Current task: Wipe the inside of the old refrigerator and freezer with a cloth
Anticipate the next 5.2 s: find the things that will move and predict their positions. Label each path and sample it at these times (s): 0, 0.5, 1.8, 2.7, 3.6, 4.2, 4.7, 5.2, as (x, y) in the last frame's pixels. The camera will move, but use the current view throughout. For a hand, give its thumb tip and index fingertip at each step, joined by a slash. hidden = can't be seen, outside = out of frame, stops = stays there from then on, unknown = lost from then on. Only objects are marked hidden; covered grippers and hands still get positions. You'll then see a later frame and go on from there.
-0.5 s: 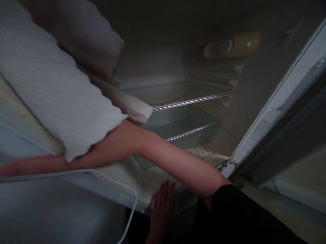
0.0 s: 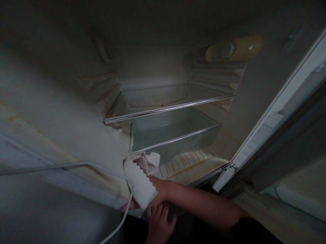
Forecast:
white cleaning cloth: hidden (156, 179) (191, 168) (243, 104) (250, 102) (232, 132) (224, 145) (194, 164)
left hand: (170, 208)/(170, 204) (169, 211)/(173, 211) (177, 200)/(170, 182) (178, 200)/(168, 178) (178, 199)/(169, 179) (172, 196)/(169, 180) stops

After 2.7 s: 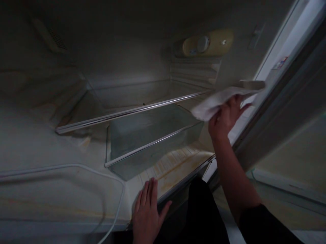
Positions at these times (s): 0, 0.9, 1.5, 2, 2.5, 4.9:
white cleaning cloth: (222, 99) (227, 97) (214, 127) (209, 139) (182, 162) (93, 149)
left hand: (169, 202)/(156, 182) (169, 201)/(157, 182) (162, 199)/(157, 183) (159, 200)/(157, 182) (160, 199)/(159, 183) (165, 203)/(159, 193)
right hand: (215, 112)/(209, 110) (212, 111)/(217, 99) (209, 135)/(209, 126) (206, 150)/(201, 146) (184, 169)/(182, 157) (86, 151)/(86, 156)

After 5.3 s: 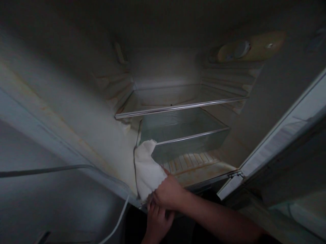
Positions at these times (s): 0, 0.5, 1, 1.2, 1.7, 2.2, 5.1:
white cleaning cloth: (148, 169) (144, 167) (162, 182) (188, 166) (185, 168) (214, 155) hidden
left hand: (167, 207)/(167, 203) (165, 206)/(164, 198) (168, 204)/(167, 194) (167, 205)/(169, 197) (168, 204)/(171, 200) (166, 203)/(169, 200) outside/(320, 229)
right hand: (149, 192)/(150, 189) (143, 188)/(142, 183) (176, 184)/(175, 183) (183, 186)/(182, 185) (181, 178)/(185, 165) (215, 161)/(215, 158) unknown

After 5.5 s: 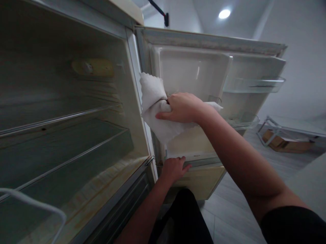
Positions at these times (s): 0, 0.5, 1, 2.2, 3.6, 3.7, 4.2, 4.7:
white cleaning cloth: (162, 112) (163, 109) (177, 115) (184, 124) (162, 111) (177, 114) (162, 111) (173, 114)
left hand: (191, 166)/(183, 163) (191, 163)/(185, 161) (191, 164)/(184, 163) (188, 172)/(178, 172) stops
right hand: (156, 117)/(169, 110) (160, 115)/(172, 111) (178, 116)/(184, 110) (180, 125)/(186, 112) (181, 113)/(178, 108) (192, 114)/(189, 108) (177, 110)/(173, 108) (191, 113)/(185, 106)

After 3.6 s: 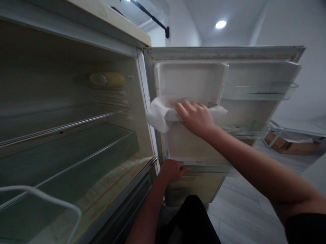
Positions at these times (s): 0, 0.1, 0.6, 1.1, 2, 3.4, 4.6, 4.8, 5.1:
white cleaning cloth: (166, 114) (179, 116) (166, 113) (176, 116) (267, 29) (168, 103) (170, 90) (185, 89) (194, 85)
right hand: (182, 115)/(179, 111) (192, 116)/(190, 111) (179, 112)/(176, 111) (191, 115)/(186, 109) (212, 79)/(203, 71) (171, 104)/(169, 102) (170, 97)/(169, 80) (180, 86)/(186, 78) (197, 85)/(199, 80)

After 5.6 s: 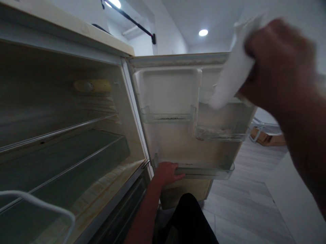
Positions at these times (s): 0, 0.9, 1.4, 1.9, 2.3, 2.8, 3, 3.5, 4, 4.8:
white cleaning cloth: (193, 92) (227, 97) (205, 81) (210, 83) (245, 85) (209, 84) (213, 77) (201, 108) (225, 109) (242, 100)

